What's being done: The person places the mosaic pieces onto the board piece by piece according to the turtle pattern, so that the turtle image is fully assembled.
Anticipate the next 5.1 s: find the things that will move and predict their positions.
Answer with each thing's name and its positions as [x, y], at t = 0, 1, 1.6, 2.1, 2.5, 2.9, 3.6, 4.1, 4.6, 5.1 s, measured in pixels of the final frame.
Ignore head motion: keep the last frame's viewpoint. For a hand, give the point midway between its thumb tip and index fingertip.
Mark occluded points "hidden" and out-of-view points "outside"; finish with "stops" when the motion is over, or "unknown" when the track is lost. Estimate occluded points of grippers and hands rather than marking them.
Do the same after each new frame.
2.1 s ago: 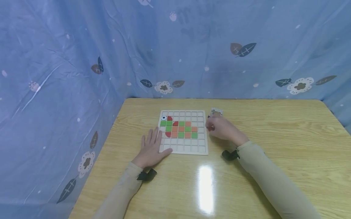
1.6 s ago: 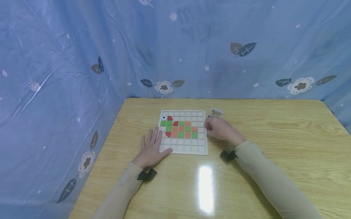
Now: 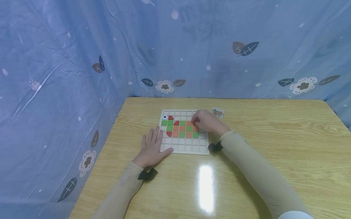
blue semicircle mosaic piece: hidden hidden hidden [230, 134] [231, 133] [234, 134] [217, 129] [203, 127] stops
right hand: [194, 123] [204, 130] [222, 128] [232, 130] [230, 134] [230, 136] [214, 131] [203, 129] [201, 130] [204, 126]

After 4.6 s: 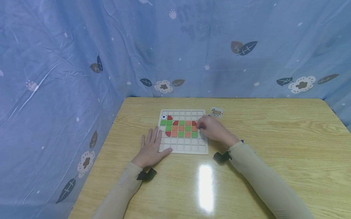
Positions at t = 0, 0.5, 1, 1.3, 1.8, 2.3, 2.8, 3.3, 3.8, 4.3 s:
blue semicircle mosaic piece: hidden hidden [210, 118] [210, 117] [212, 121] [214, 127] [210, 133] [196, 135] [175, 140] [173, 140]
right hand: [200, 129] [203, 125] [210, 120] [210, 119] [211, 122] [214, 128] [213, 136] [195, 138] [175, 143] [172, 143]

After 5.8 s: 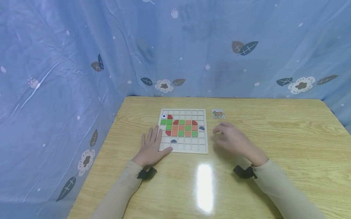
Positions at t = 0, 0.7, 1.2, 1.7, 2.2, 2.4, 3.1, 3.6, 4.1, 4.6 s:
blue semicircle mosaic piece: hidden [242, 142] [242, 142] [241, 144] [237, 147] [235, 147] [220, 142] [196, 140] [188, 139] [187, 141]
right hand: [216, 138] [241, 142] [242, 144] [241, 146] [238, 149] [236, 150] [220, 145] [196, 143] [188, 141] [187, 142]

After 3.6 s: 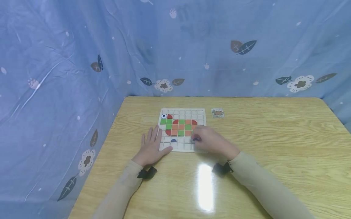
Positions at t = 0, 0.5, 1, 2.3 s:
blue semicircle mosaic piece: [195, 139] [188, 138] [187, 141] [187, 141]
right hand: [196, 142] [187, 141] [187, 141] unknown

